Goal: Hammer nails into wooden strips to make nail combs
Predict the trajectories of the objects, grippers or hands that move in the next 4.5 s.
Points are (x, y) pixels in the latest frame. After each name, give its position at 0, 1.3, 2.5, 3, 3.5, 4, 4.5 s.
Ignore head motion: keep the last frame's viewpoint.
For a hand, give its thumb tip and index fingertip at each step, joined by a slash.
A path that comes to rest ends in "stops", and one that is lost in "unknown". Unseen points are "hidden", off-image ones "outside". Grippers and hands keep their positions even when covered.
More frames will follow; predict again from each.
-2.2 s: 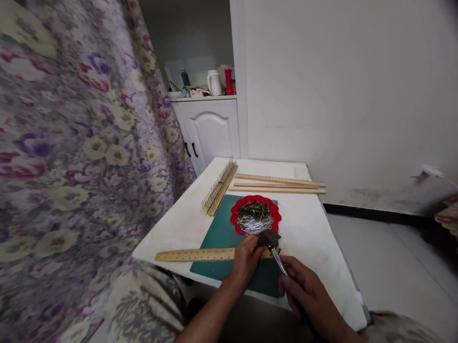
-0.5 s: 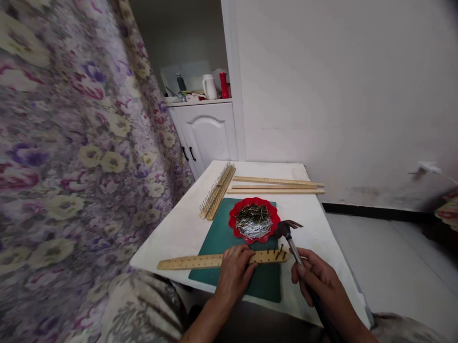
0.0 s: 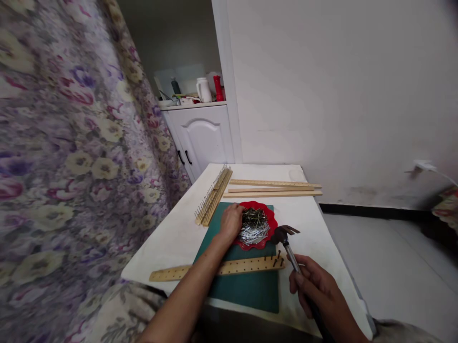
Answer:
claw hammer: (297, 269) (302, 272) (301, 273) (300, 273) (298, 274) (295, 283) (295, 290)
dark metal nail: hidden (260, 266) (264, 265) (265, 265) (267, 261) (269, 261) hidden
left hand: (242, 214)/(246, 212) (254, 268)/(261, 269) (258, 270)/(261, 277) (257, 268)/(260, 275) (264, 264)/(267, 265) (269, 264)/(269, 265) (271, 265)/(271, 271)
right hand: (294, 270)/(287, 259) (298, 272)/(291, 261) (296, 273)/(290, 263) (296, 273)/(288, 263) (295, 274)/(288, 264) (293, 287)/(285, 276) (291, 295)/(282, 282)

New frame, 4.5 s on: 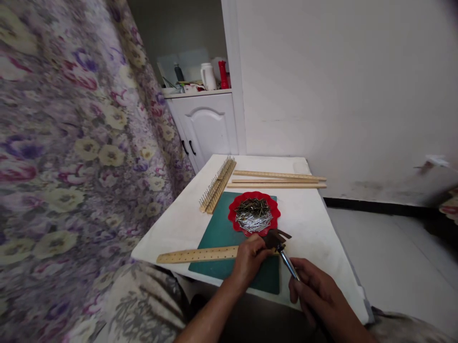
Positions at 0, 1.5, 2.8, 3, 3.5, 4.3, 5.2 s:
claw hammer: (295, 273) (297, 255) (303, 258) (302, 258) (294, 262) (279, 268) (305, 232)
left hand: (272, 251)/(272, 256) (250, 212)/(252, 210) (254, 242)/(261, 243) (256, 242)/(262, 242) (260, 243)/(261, 240) (258, 245)/(259, 250) (246, 256)/(248, 249)
right hand: (291, 277)/(283, 266) (296, 256)/(288, 248) (300, 258)/(292, 250) (300, 259)/(292, 251) (293, 265)/(285, 255) (276, 270)/(270, 258) (301, 225)/(293, 218)

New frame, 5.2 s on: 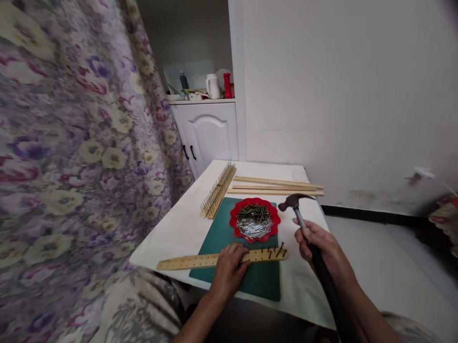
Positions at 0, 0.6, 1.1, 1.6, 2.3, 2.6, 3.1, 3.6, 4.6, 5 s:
claw hammer: (308, 237) (323, 246) (326, 245) (326, 250) (325, 254) (323, 255) (297, 275) (291, 279) (302, 260) (303, 259)
dark metal nail: hidden hidden hidden (245, 227) (264, 253) stops
left hand: (249, 262)/(250, 255) (248, 240)/(251, 238) (259, 219)/(258, 219) (245, 229)/(246, 230) (260, 253)/(263, 255) (264, 253)/(266, 255) (265, 253)/(266, 259) (263, 255)/(263, 261) (251, 208)/(254, 207) (253, 206)/(254, 209)
right hand: (304, 231)/(297, 224) (320, 243)/(312, 238) (323, 242)/(314, 238) (323, 245)/(316, 241) (320, 248)/(314, 243) (318, 251)/(311, 245) (292, 278)/(286, 269) (285, 284)/(279, 275) (296, 255)/(292, 253) (296, 256)/(293, 254)

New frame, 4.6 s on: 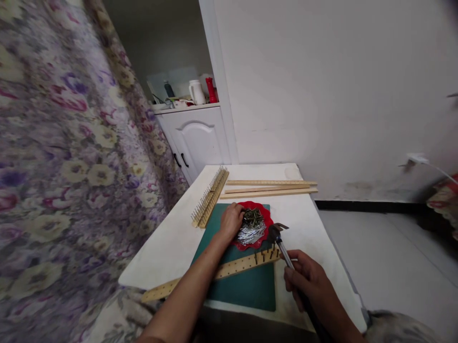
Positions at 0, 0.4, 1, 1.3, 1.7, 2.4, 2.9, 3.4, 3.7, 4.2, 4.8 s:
claw hammer: (291, 267) (291, 266) (294, 263) (297, 261) (293, 264) (292, 265) (290, 266) (282, 272) (266, 280) (259, 284) (279, 263)
dark metal nail: hidden hidden (241, 218) (263, 261) (273, 269) (275, 270) (248, 257) (249, 256) (247, 258) stops
left hand: (243, 213)/(246, 211) (245, 210)/(246, 213) (240, 217)/(239, 219) (259, 258)/(256, 256) (266, 269)/(263, 267) (272, 270)/(269, 265) (247, 256)/(249, 257) (248, 256)/(251, 258) (248, 256)/(250, 260) (246, 257)/(249, 262) (232, 229)/(236, 228)
right hand: (284, 263)/(281, 260) (284, 264)/(283, 261) (285, 261)/(284, 253) (289, 254)/(288, 250) (287, 259)/(284, 255) (283, 263)/(282, 256) (282, 264)/(281, 256) (275, 270)/(273, 263) (260, 280)/(257, 273) (255, 286)/(252, 279) (275, 264)/(273, 257)

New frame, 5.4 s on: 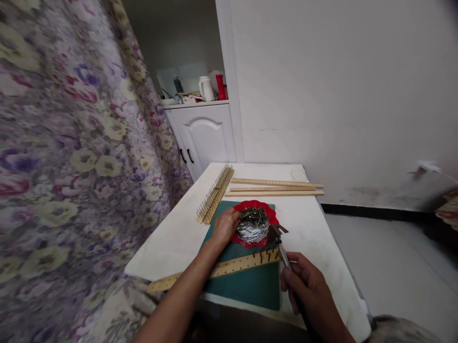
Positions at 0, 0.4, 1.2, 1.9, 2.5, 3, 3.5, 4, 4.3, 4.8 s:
claw hammer: (288, 267) (291, 270) (290, 275) (279, 292) (296, 270) (294, 262) (296, 262) (294, 266) (287, 297) outside
dark metal nail: hidden (244, 243) (255, 263) (255, 263) (255, 261) hidden hidden hidden hidden hidden
dark metal nail: hidden hidden hidden hidden hidden hidden hidden (232, 228) (240, 255) (265, 339)
left hand: (239, 220)/(242, 222) (244, 243)/(244, 243) (253, 262)/(256, 265) (253, 263)/(254, 267) (241, 271)/(244, 261) (237, 248)/(241, 243) (241, 218)/(244, 220) (231, 231)/(234, 232) (251, 295)/(254, 298) (261, 342)/(263, 336)
right hand: (282, 265)/(279, 259) (286, 270)/(282, 262) (284, 273)/(280, 265) (273, 293)/(269, 287) (291, 269)/(285, 262) (290, 261)/(285, 256) (291, 259)/(286, 255) (285, 262)/(283, 254) (277, 293)/(279, 279) (266, 338)/(276, 317)

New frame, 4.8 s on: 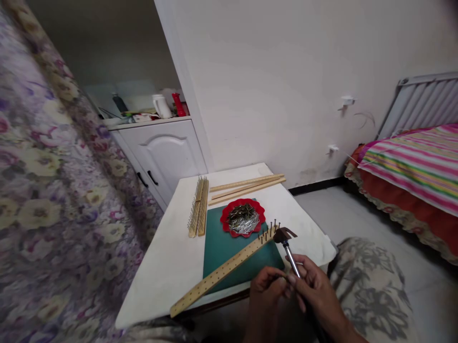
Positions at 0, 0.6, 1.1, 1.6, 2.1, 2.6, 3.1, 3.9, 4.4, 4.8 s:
claw hammer: (296, 272) (304, 272) (300, 266) (272, 255) (266, 252) (267, 253) (280, 259) (292, 260) stops
dark metal nail: (287, 277) (253, 240) (256, 239) (255, 240) hidden hidden hidden hidden hidden hidden
left hand: (285, 281)/(284, 280) (251, 239)/(255, 241) (254, 239)/(257, 241) (253, 241)/(256, 244) (252, 243)/(255, 246) (251, 243)/(254, 247) (240, 235)/(244, 235) (226, 218)/(228, 218) (281, 265)/(285, 272) (285, 268)/(282, 263)
right hand: (288, 271)/(288, 262) (298, 270)/(295, 262) (294, 266)/(290, 260) (265, 255)/(263, 253) (262, 254)/(261, 253) (263, 255)/(260, 253) (274, 261)/(273, 260) (288, 261)/(285, 260) (286, 254)/(285, 249) (288, 256)/(287, 251)

